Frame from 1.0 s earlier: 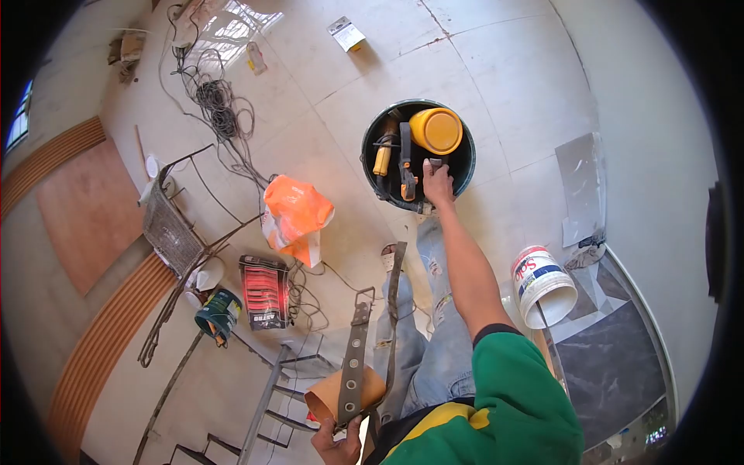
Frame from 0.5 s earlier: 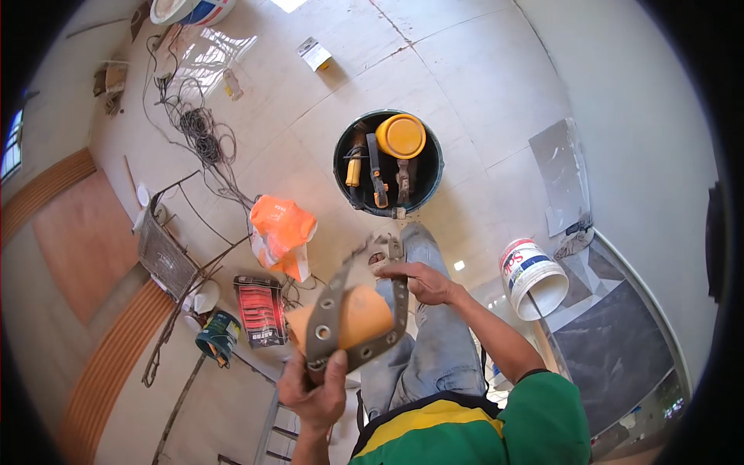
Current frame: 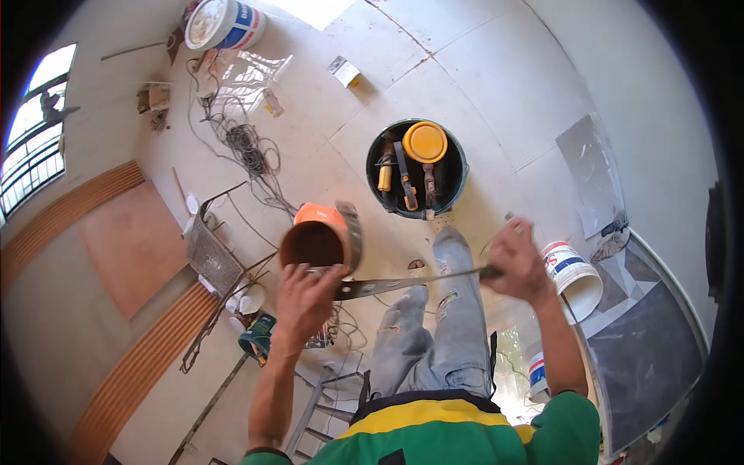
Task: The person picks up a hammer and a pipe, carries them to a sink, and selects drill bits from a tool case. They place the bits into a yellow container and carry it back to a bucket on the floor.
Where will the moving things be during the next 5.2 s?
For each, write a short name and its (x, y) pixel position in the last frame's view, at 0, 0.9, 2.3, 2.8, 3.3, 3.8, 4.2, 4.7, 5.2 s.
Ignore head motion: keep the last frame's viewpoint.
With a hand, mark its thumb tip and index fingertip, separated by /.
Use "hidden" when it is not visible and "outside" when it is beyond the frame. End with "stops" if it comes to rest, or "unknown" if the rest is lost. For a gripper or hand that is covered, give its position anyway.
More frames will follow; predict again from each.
orange pipe with grommeted belt strap: (320, 245) (269, 296) (489, 243) (496, 227) (468, 148) (479, 132) (495, 150) (507, 181) (448, 208)
yellow lidded container: (424, 142) (424, 142) (424, 142) (442, 146) (387, 160) (396, 189) (408, 177) (439, 134) (397, 130)
left hand: (330, 283)/(336, 264) (279, 373)/(270, 361) (434, 178)/(457, 151) (430, 164)/(459, 130) (389, 183)/(381, 132) (400, 211)/(390, 163) (409, 199)/(398, 151) (433, 146)/(422, 107) (402, 141)/(366, 115)
right hand: (485, 274)/(492, 260) (297, 370)/(299, 355) (480, 283)/(491, 278) (484, 248)/(493, 251) (464, 169)/(476, 161) (467, 154)/(478, 149) (479, 171)/(489, 166) (495, 202)/(506, 200) (449, 232)/(460, 219)

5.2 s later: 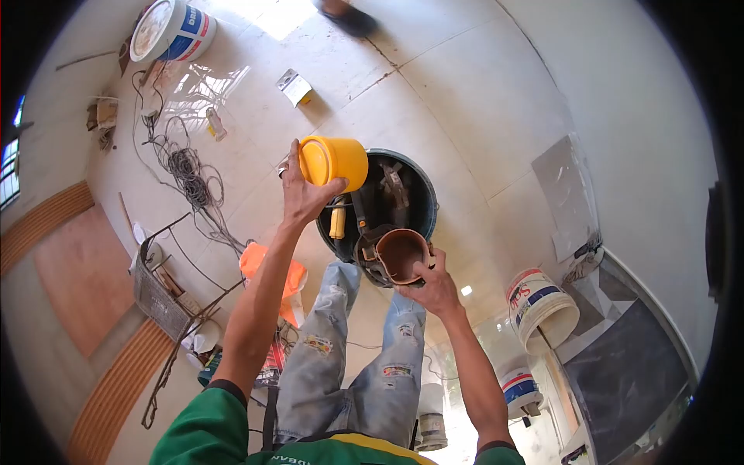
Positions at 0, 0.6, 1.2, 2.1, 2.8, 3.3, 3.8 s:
orange pipe with grommeted belt strap: (399, 256) (398, 230) (387, 249) stops
yellow lidded container: (334, 164) (315, 191) (333, 178) (382, 173) (384, 181) (371, 193) (371, 193)
left hand: (338, 182)/(294, 146) (322, 207)/(281, 179) (338, 204)/(304, 153) (396, 201)/(371, 147) (395, 207)/(390, 166) (332, 296)/(308, 262) (280, 373)/(273, 350)
right hand: (399, 293)/(412, 276) (388, 264)/(400, 254) (395, 182)/(405, 175) (398, 201)/(412, 203) (404, 212)/(410, 211) (440, 335)/(444, 339) (432, 367)/(437, 369)

